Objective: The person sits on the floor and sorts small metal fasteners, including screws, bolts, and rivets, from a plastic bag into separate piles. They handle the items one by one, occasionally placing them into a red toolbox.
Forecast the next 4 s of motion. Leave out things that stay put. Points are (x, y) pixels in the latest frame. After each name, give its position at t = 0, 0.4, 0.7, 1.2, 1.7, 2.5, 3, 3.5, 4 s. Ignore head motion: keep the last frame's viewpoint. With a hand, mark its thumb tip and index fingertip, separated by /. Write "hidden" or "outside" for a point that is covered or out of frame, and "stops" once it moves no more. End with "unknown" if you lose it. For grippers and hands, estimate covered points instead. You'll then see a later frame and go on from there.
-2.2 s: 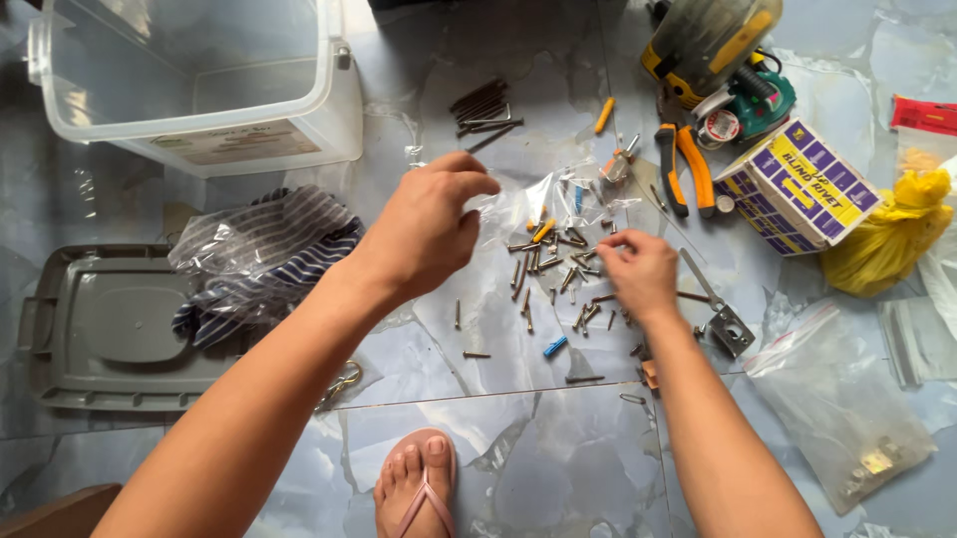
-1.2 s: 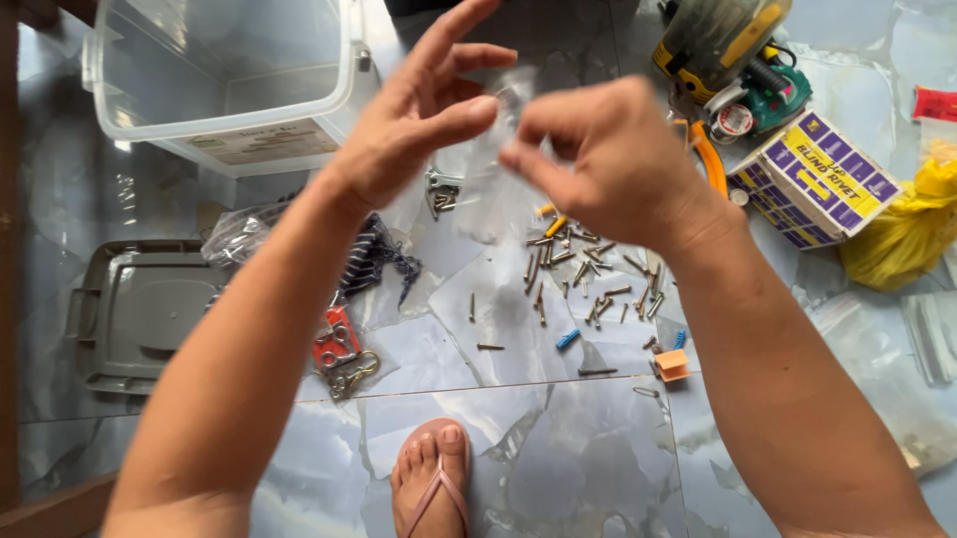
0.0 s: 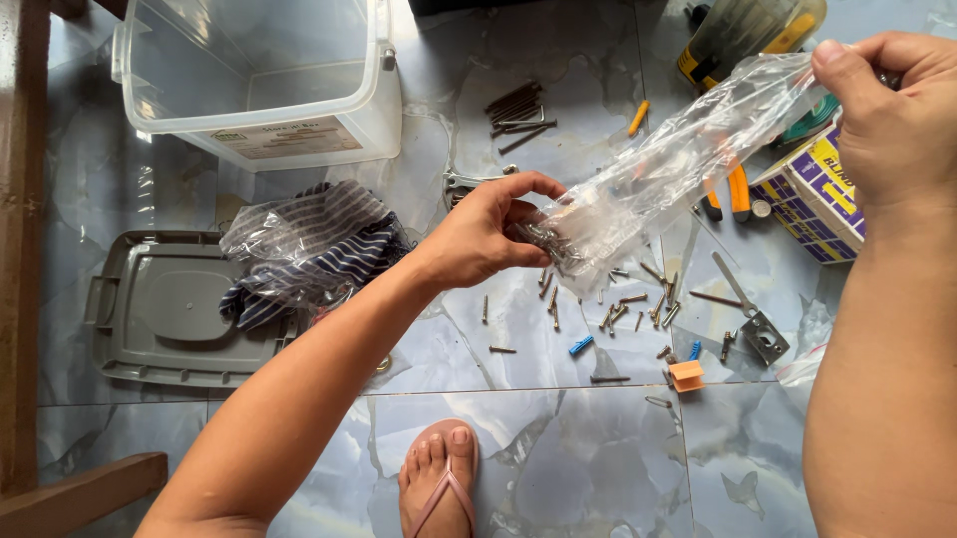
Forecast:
long clear plastic bag with fasteners: (668, 167) (681, 166) (678, 166) (607, 159) (551, 242) (534, 211) (562, 205) (585, 236) (593, 240)
left hand: (545, 264)/(566, 200) (543, 253)/(572, 205) (539, 244)/(566, 208) (604, 251)/(610, 148) (570, 170)/(554, 206) (505, 194)/(499, 210) (533, 212)/(533, 207) (561, 237)/(591, 220) (566, 240)/(595, 215)
right hand: (818, 49)/(815, 67) (832, 49)/(824, 71) (840, 48)/(836, 70) (624, 188)/(643, 192) (563, 228)/(589, 224) (626, 308)/(627, 300) (627, 307)/(630, 300) (636, 254)/(636, 254) (654, 211)/(647, 204)

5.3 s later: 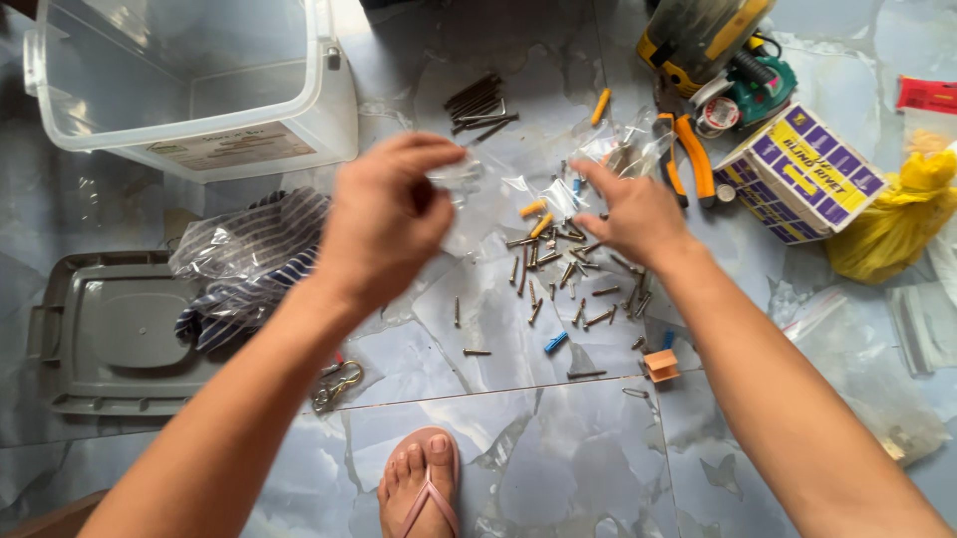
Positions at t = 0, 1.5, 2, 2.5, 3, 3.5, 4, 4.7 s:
long clear plastic bag with fasteners: (467, 202) (465, 207) (495, 238) (487, 223) (479, 216) (461, 210) (414, 193) (330, 156)
small empty clear plastic bag: (571, 172) (571, 172) (571, 172) (571, 172) (571, 172) (571, 172) (571, 172) (501, 118)
handful of small silver screws: hidden (622, 190) (634, 245) (590, 246) (548, 247) hidden hidden hidden
left hand: (439, 196)/(464, 157) (443, 206)/(470, 166) (480, 240)/(508, 200) (463, 221)/(491, 179) (450, 214)/(479, 172) (435, 206)/(463, 167) (379, 173)/(406, 125) (311, 168)/(335, 114)
right hand: (571, 226)/(571, 174) (638, 177)/(610, 166) (622, 223)/(602, 237) (637, 242)/(636, 248) (536, 253)/(535, 244) (588, 225)/(584, 229) (532, 280)/(547, 279) (564, 164)/(569, 158)

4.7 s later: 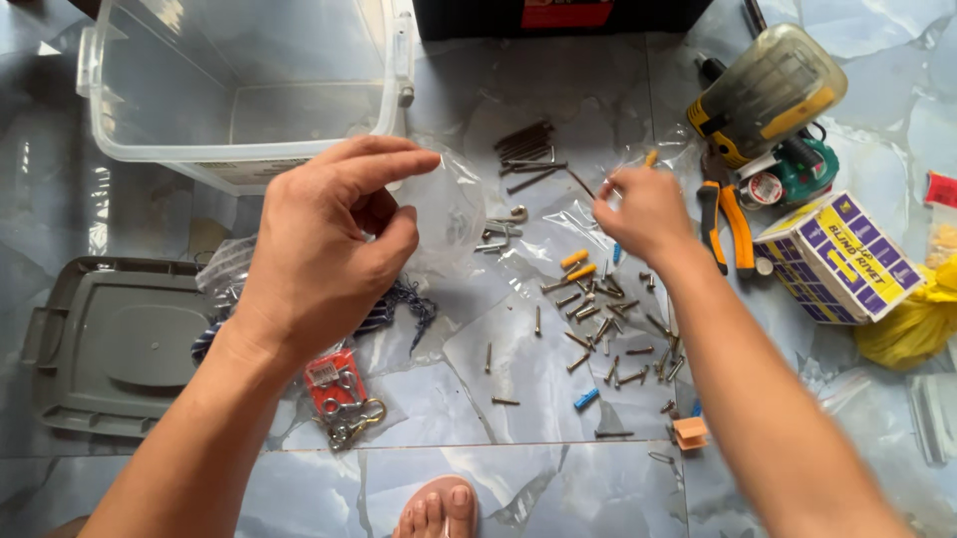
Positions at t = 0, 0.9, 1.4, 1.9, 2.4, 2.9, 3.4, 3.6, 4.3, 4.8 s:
long clear plastic bag with fasteners: (444, 209) (427, 192) (417, 184) (399, 188) (381, 184) (378, 180) (395, 192) stops
small empty clear plastic bag: (616, 187) (612, 163) (619, 64) (602, 126) (655, 91) (650, 214) (709, 200) (708, 278) (660, 282) (620, 307)
left hand: (401, 210)/(432, 158) (390, 200)/(420, 153) (375, 196)/(408, 145) (344, 190)/(373, 145) (319, 162)/(338, 119) (362, 153)/(340, 86) (651, 155)/(631, 157) (671, 212)/(642, 217) (619, 267)/(606, 255) (566, 278)/(557, 271)
right hand: (597, 206)/(602, 201) (643, 156)/(651, 140) (673, 38)/(679, 54) (660, 124)/(674, 137) (677, 134)/(690, 131) (705, 196)/(706, 195) (779, 172)/(775, 180) (686, 223)/(701, 241) (662, 287)/(673, 310) (749, 273)/(729, 273)

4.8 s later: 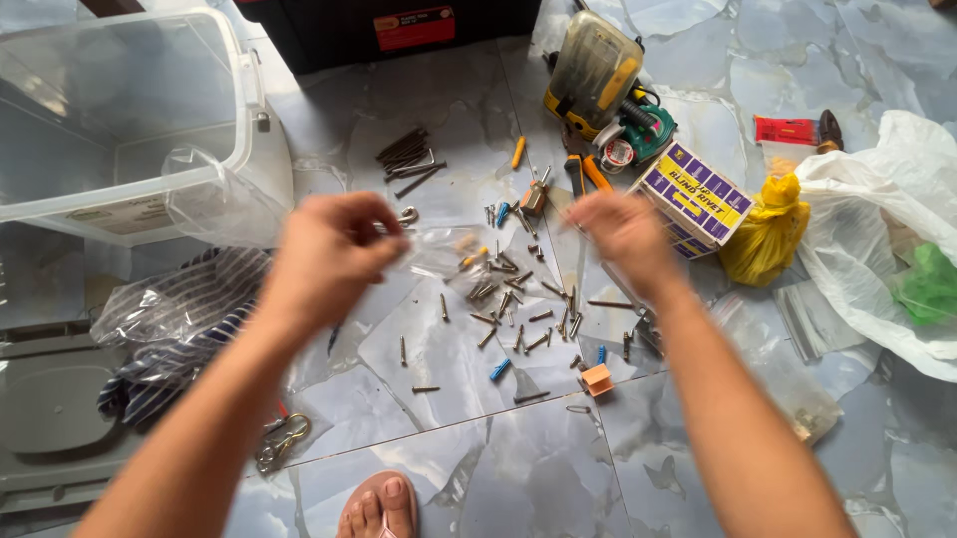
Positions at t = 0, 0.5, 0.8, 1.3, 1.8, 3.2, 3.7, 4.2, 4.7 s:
small empty clear plastic bag: (449, 254) (356, 206) (340, 207) (338, 200) (355, 210) (423, 234) stops
left hand: (405, 241)/(398, 238) (302, 193)/(295, 200) (278, 183)/(269, 187) (270, 179)/(264, 186) (279, 172)/(271, 155) (122, 159)/(40, 127) (320, 189)/(305, 168) (383, 223)/(381, 207) (392, 236)/(391, 223)
right hand: (579, 214)/(569, 219) (583, 207)/(585, 208) (567, 213)/(567, 219) (556, 225)/(525, 231) (540, 221)/(514, 232) (503, 272)/(485, 247) (516, 279)/(522, 279) (537, 256)/(533, 258) (494, 278)/(492, 271)

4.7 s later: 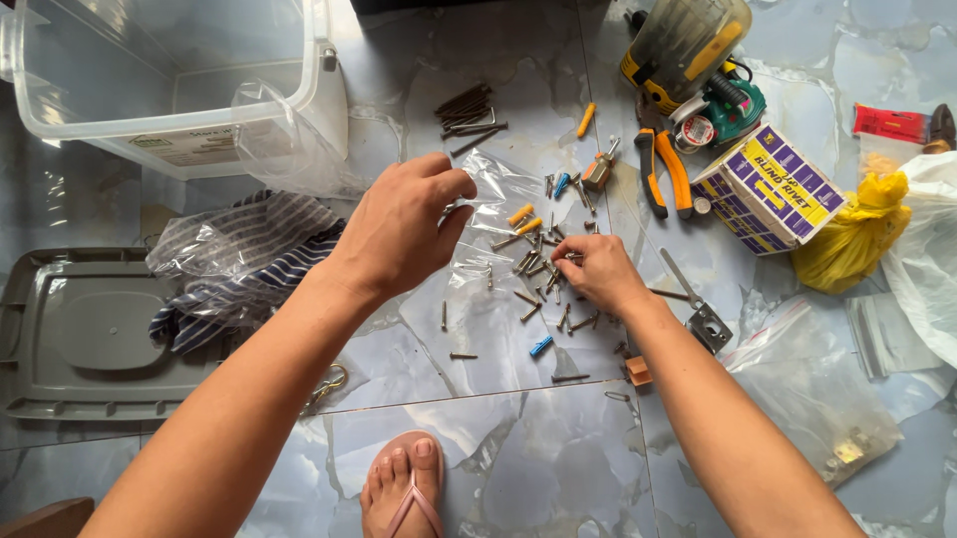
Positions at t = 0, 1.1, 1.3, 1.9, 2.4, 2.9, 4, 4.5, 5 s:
handful of small silver screws: hidden (633, 249) (630, 259) hidden hidden hidden hidden hidden (613, 292)
left hand: (468, 212)/(469, 197) (526, 312)/(547, 288) (523, 303)/(551, 270) (512, 263)/(508, 262) (530, 257)/(529, 253) (541, 249)/(538, 245) (544, 247)/(540, 243) (574, 274)/(566, 270) (560, 303)/(555, 307)
right hand: (556, 264)/(554, 257) (635, 247)/(628, 246) (645, 243)/(624, 251) (615, 232)/(613, 225) (638, 206)/(638, 206) (589, 323)/(587, 313) (578, 324)/(593, 325) (587, 327)/(585, 315) (595, 307)/(594, 303)

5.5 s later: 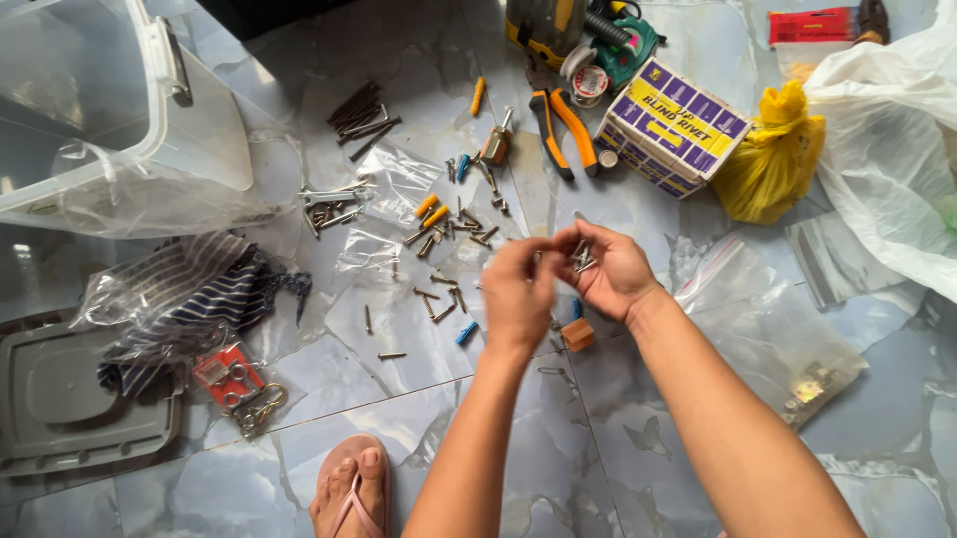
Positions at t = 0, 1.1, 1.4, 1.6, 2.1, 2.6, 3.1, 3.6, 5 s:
handful of small silver screws: (582, 257) (598, 248) (599, 257) (606, 248) (596, 252) (552, 250) (539, 252) (537, 253) (550, 252)
left hand: (558, 256)/(553, 248) (532, 273)/(522, 277) (517, 283)/(512, 282) (509, 294)/(501, 288) (402, 271)/(390, 255) (450, 228)/(433, 222) (469, 224)/(463, 220) (460, 199)/(447, 198) (442, 170)/(436, 168)
right hand: (585, 215)/(564, 230) (618, 195)/(564, 210) (620, 203)/(566, 220) (609, 211)/(568, 213) (595, 210)/(560, 210) (565, 199)/(517, 209) (556, 199)/(504, 214) (560, 199)/(506, 217) (569, 206)/(528, 223)

